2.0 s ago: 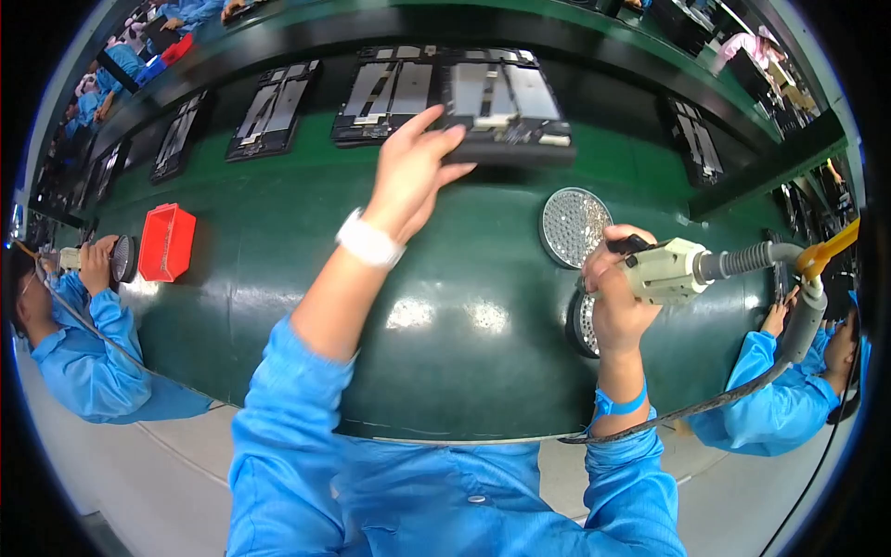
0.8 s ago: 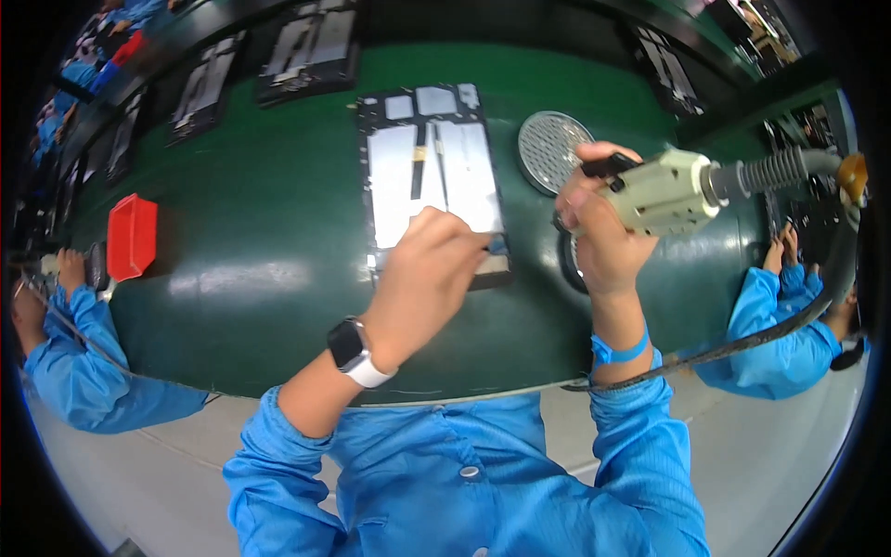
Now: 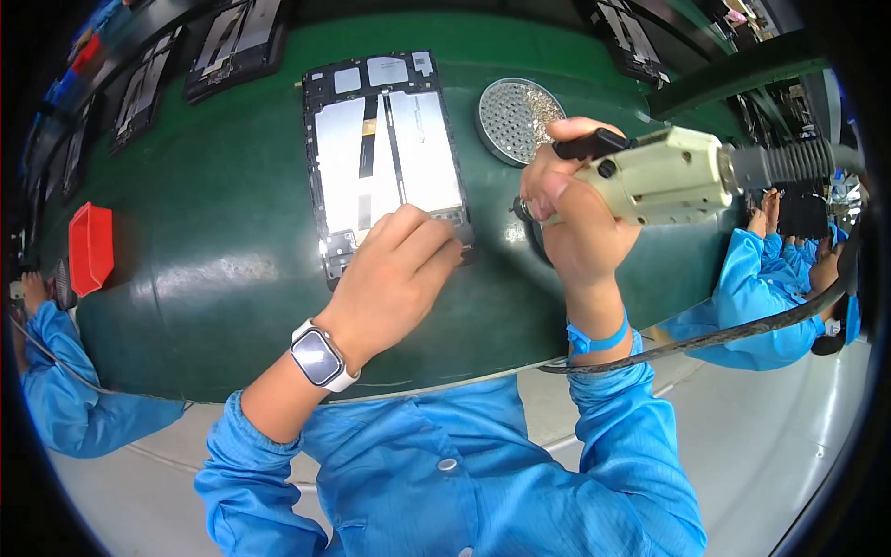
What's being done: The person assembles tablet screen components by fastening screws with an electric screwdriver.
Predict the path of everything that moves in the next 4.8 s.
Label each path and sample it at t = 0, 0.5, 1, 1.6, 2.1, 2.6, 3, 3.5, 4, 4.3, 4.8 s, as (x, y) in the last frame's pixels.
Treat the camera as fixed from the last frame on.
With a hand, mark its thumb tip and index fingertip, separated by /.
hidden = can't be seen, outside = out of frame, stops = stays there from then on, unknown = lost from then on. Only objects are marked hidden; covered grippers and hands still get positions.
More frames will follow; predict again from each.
tablet screen assembly: (384, 162) (379, 165) (381, 160) (376, 152) (397, 141) (395, 144) (378, 153) (357, 166) (360, 166) (370, 163) (399, 159)
cream electric screwdriver: (647, 178) (635, 198) (617, 207) (662, 101) (581, 47) (571, 41) (567, 42) (622, 205) (585, 200) (568, 192) (687, 182)
left hand: (444, 264)/(455, 247) (448, 267)/(450, 251) (448, 260)/(448, 244) (445, 264)/(442, 236) stops
right hand: (544, 179)/(555, 127) (528, 207)/(526, 141) (502, 214)/(503, 163) (576, 90)/(564, 49) (520, 54)/(517, 37) (511, 51)/(509, 35) (506, 54)/(504, 37) (503, 208)/(492, 130) (452, 220)/(451, 171) (435, 224)/(429, 178) (597, 180)/(591, 116)

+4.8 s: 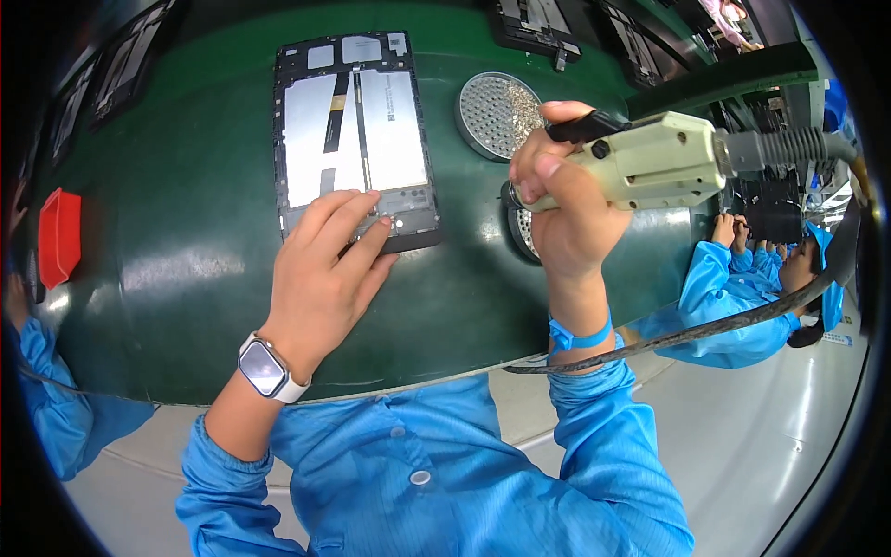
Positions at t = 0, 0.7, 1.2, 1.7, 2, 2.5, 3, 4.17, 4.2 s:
tablet screen assembly: (354, 139) (344, 117) (322, 16) (311, 1) outside outside stops
tablet screen assembly: (536, 25) (536, 25) (536, 25) (536, 25) (536, 25) (536, 25) (536, 25) (478, 10) (475, 10)
cream electric screwdriver: (647, 163) (547, 106) (521, 119) stops
round perforated screw tray: (500, 116) (500, 116) (500, 116) (500, 116) (500, 116) (498, 116) (526, 191) (559, 231) (560, 232)
round perforated screw tray: (529, 226) (529, 226) (554, 211) (565, 192) (567, 184) (571, 172) (561, 137) (543, 143) (543, 143)
left hand: (379, 259)/(382, 225) (353, 244)/(348, 208) (294, 112)/(297, 79) (272, 86)/(264, 54) (269, 65)/(269, 43) (485, 187)/(492, 140) (471, 247)/(487, 209) (434, 64)/(426, 26) (433, 64)/(424, 26)
right hand: (553, 159)/(548, 97) (484, 184)/(531, 83) (525, 249)/(574, 181) (544, 222)/(585, 161) unknown

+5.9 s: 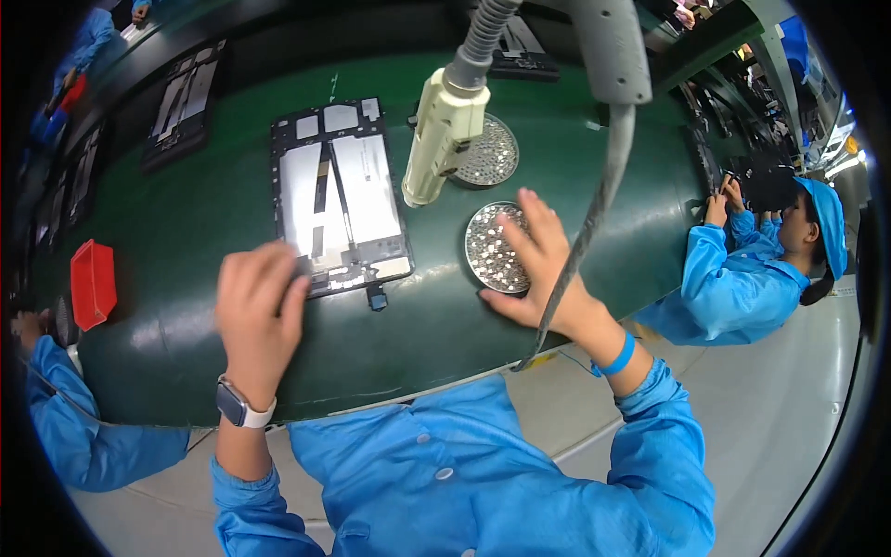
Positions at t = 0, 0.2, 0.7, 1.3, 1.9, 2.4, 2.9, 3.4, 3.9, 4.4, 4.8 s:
tablet screen assembly: (338, 198) (332, 200) (338, 197) (342, 199) (347, 191) (366, 187) (353, 188) (353, 194) stops
left hand: (296, 291)/(291, 258) (368, 310)/(381, 296) (384, 277)/(390, 258) (383, 290)/(388, 277) (393, 284)/(397, 268) (397, 282)/(402, 269) (389, 283)/(393, 269) (386, 287)/(396, 269) (387, 284)/(396, 269) (388, 286)/(395, 270) (389, 306)/(396, 290)
right hand: (491, 312)/(489, 242) (487, 292)/(506, 212) (489, 297)/(506, 221) (494, 352)/(488, 292) (494, 328)/(495, 261) (500, 316)/(508, 248) (494, 339)/(492, 274) (499, 307)/(505, 231) (501, 310)/(527, 222) (517, 322)/(518, 255) (492, 303)/(516, 217)

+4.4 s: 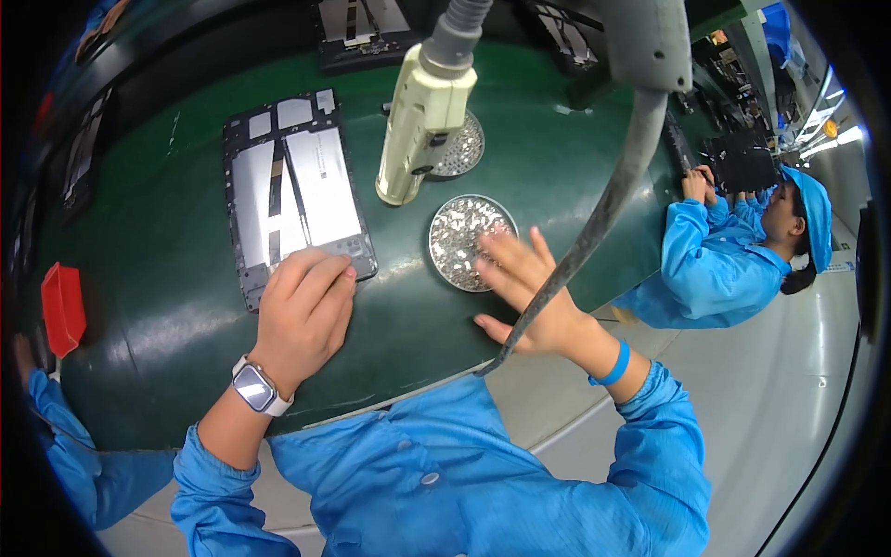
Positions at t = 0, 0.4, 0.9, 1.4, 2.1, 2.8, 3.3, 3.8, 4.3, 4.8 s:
tablet screen assembly: (362, 28) (362, 28) (362, 28) (362, 28) (362, 28) (362, 28) (362, 28) (362, 28) (258, 46) (249, 48)
round perforated screw tray: (472, 242) (468, 256) (471, 247) (455, 280) (473, 266) (474, 237) (479, 245) stops
left hand: (344, 289)/(348, 273) (347, 309)/(352, 293) (347, 299)/(351, 291) (423, 314)/(425, 294) (342, 294)/(352, 275) (342, 296)/(356, 272) (340, 300)/(353, 273) (206, 156)/(199, 126) (226, 114)/(218, 79) (202, 73)/(200, 70)
right hand: (483, 318)/(481, 249) (456, 299)/(478, 209) (454, 295)/(477, 207) (447, 319)/(465, 230) (456, 327)/(506, 212) (468, 292)/(480, 194) (468, 295)/(481, 205) (470, 342)/(468, 262) (487, 330)/(462, 272) (499, 341)/(467, 308)

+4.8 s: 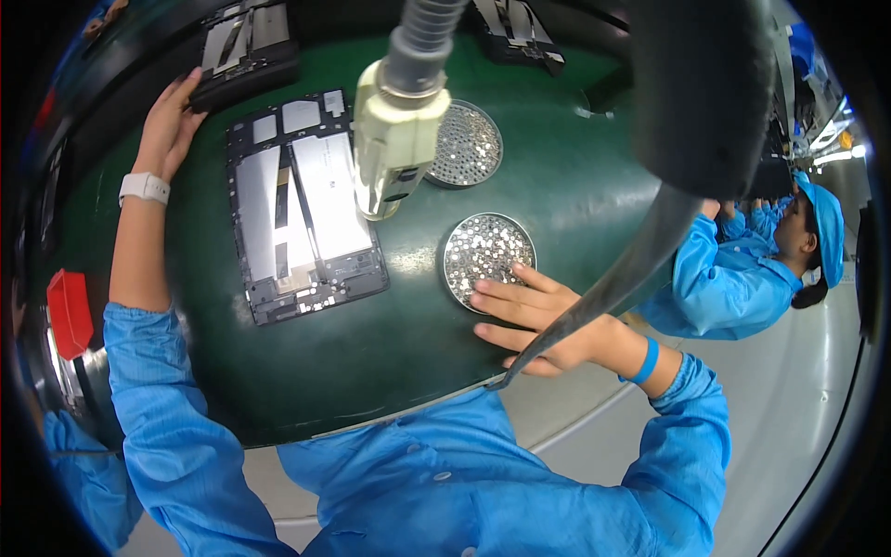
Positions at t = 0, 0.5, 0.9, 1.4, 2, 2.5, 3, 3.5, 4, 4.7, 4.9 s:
tablet screen assembly: (303, 205) (303, 205) (303, 205) (305, 198) (297, 202) (302, 199) (319, 191) (295, 203) stops
tablet screen assembly: (248, 49) (135, 219) (155, 288) (153, 296) stops
cream electric screwdriver: (397, 136) (397, 136) (397, 136) (397, 136) (397, 136) (397, 136) (397, 136) (397, 136) (397, 136) (554, 138) (560, 166)
round perforated screw tray: (489, 262) (492, 255) (486, 257) (493, 256) (487, 255) (491, 253) (503, 261) (484, 277) (482, 255) (468, 253) (468, 253)
left hand: (200, 76)/(199, 71) (101, 301)/(100, 268) (130, 374)/(120, 350) (312, 320)/(315, 301) (351, 308)/(358, 287) (351, 308)/(360, 285) (373, 311)/(376, 287) (349, 314)/(358, 291) (348, 313)/(361, 287) (347, 302)/(358, 282) (350, 302)/(361, 283)
right hand: (507, 359)/(476, 327) (484, 301)/(498, 217) (469, 313)/(479, 234) (489, 353)/(475, 298) (480, 331)/(479, 260) (495, 340)/(485, 286) (493, 294)/(525, 211) (469, 328)/(518, 222) (478, 306)/(487, 213) (435, 183)/(439, 123) (464, 185)/(468, 158)

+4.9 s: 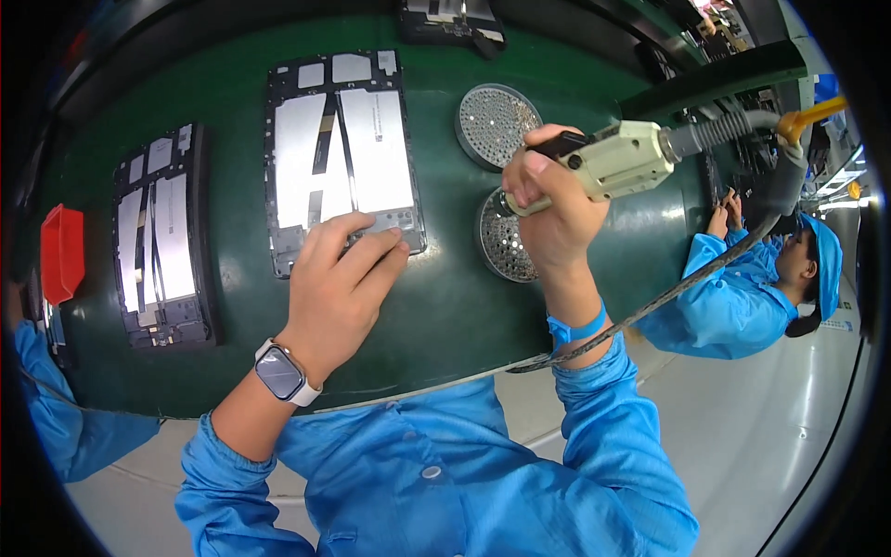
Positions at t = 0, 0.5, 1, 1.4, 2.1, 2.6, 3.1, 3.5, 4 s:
cream electric screwdriver: (606, 164) (593, 165) (612, 180) (564, 197) (633, 183) (609, 168) (603, 168) (611, 169) (519, 175)
left hand: (385, 268)/(403, 248) (384, 265)/(401, 247) (384, 271)/(395, 252) (388, 278)/(399, 254) (390, 271)/(397, 250) (389, 267)/(398, 248) (385, 271)/(396, 248) (370, 272)/(392, 246) (372, 280)/(386, 251)
right hand: (533, 160)/(538, 136) (520, 167)/(518, 144) (529, 177)/(537, 149) (454, 220)/(456, 181) (534, 183)/(539, 145) (538, 168)/(534, 144) (528, 171)/(531, 148) (538, 170)/(540, 138) (416, 210)/(400, 160)

